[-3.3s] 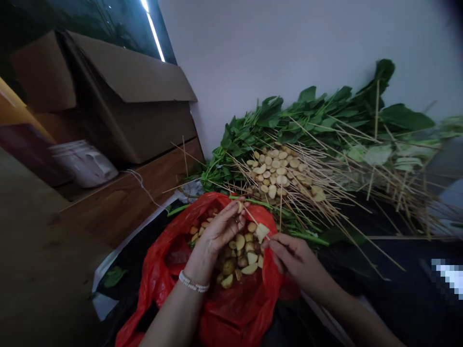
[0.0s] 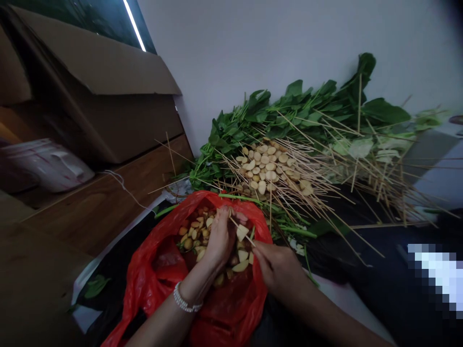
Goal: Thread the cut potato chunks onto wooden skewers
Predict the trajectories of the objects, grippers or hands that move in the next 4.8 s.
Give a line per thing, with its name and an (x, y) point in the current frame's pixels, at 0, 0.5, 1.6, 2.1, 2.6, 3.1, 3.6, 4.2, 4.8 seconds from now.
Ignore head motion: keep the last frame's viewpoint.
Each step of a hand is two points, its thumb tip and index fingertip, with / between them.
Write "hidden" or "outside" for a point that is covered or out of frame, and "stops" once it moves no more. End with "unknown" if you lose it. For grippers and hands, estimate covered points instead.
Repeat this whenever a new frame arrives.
wedge-shaped potato slice: (242, 232) (241, 233) (236, 231) (234, 232) (234, 231) (250, 231) (247, 238) (252, 235) (249, 241)
rounded potato slice: (228, 214) hidden hidden hidden hidden (243, 220) (240, 227) (243, 225) (240, 231)
left hand: (230, 208)/(235, 215) (231, 210)/(239, 219) (229, 210)/(237, 221) stops
right hand: (258, 251)/(251, 257) (257, 252)/(252, 260) (251, 252)/(248, 264) (250, 252)/(249, 267) (249, 250)/(247, 264) (255, 240)/(251, 254) (253, 245)/(248, 257) (257, 243)/(254, 256) (254, 248)/(258, 267)

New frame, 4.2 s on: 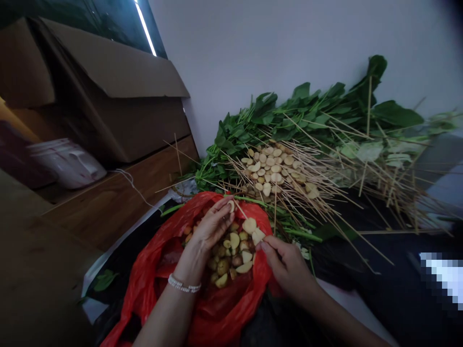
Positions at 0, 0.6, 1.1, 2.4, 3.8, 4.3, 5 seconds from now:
oval potato slice: (231, 206) (224, 204) (226, 206) (228, 210) (233, 213) (239, 217) (240, 218)
left hand: (233, 206)/(233, 197) (224, 203)/(226, 196) (227, 205)/(228, 197) (228, 201)/(232, 206) (233, 205)/(237, 210) (239, 208)/(246, 211) (235, 210)/(241, 209)
right hand: (263, 243)/(259, 257) (259, 249)/(263, 268) (260, 251)/(265, 269) (259, 253)/(255, 264) (262, 254)/(254, 259) (257, 244)/(252, 257) (261, 249)/(255, 256)

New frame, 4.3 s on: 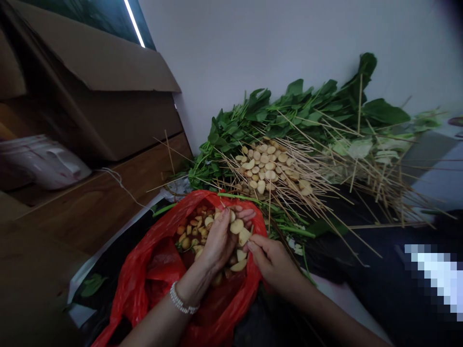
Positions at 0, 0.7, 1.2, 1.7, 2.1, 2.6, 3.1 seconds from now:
left hand: (232, 208)/(239, 210) (228, 209)/(234, 208) (188, 221)/(193, 220) (193, 224)/(191, 223) (227, 199)/(227, 195) (223, 194)/(226, 191) (225, 194)/(227, 192)
right hand: (250, 244)/(245, 256) (254, 248)/(249, 255) (254, 253)/(250, 259) (254, 253)/(249, 260) (257, 244)/(256, 260) (258, 244)/(260, 260) (257, 245)/(260, 262)

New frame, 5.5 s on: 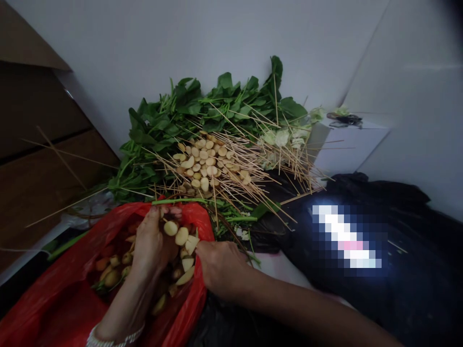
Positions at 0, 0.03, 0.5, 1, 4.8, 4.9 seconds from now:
right hand: (203, 260)/(199, 262) (202, 260)/(199, 263) (203, 258)/(198, 265) (203, 258)/(198, 265) (286, 203)/(285, 204) (291, 201)/(288, 202)

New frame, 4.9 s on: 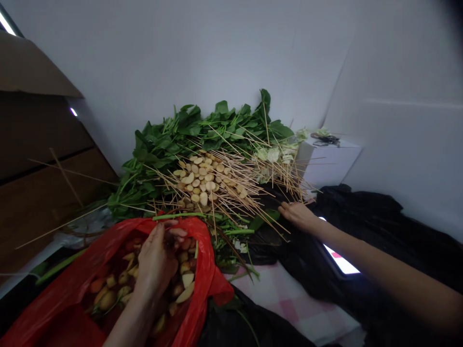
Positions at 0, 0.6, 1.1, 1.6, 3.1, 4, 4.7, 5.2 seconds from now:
wooden skewer: (298, 204) (302, 197) (250, 254) (259, 258) (184, 279) (184, 279) (185, 280) (181, 281)
left hand: (168, 224)/(175, 223) (162, 223)/(175, 223) (115, 222)/(134, 221) (185, 251)/(192, 248) (146, 254)/(148, 251) (147, 254)/(150, 248) (153, 253)/(156, 246) (142, 252)/(159, 247)
right hand: (286, 213)/(283, 213) (294, 205)/(286, 199) (237, 263)/(215, 255) (224, 282)/(219, 277) (188, 287)/(175, 287) (188, 285)/(175, 289) (189, 283)/(178, 292) (185, 287)/(174, 302)

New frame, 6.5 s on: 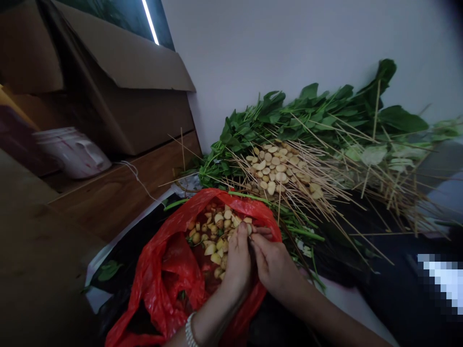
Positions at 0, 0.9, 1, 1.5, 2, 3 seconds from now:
wooden skewer: (252, 241) (272, 228) (271, 230) (271, 228) (266, 238) (267, 234)
round potato slice: (248, 229) (265, 218) (263, 220) (264, 219) (259, 230) (259, 226)
left hand: (244, 221)/(259, 231) (226, 224)/(230, 225) (232, 226)/(234, 229) (238, 219)/(235, 218) (215, 222)/(218, 216) (234, 217)/(238, 214)
right hand: (252, 246)/(241, 244) (271, 230)/(264, 236) (270, 230)/(263, 237) (272, 229)/(263, 235) (265, 239)/(260, 246) (267, 237)/(259, 241)

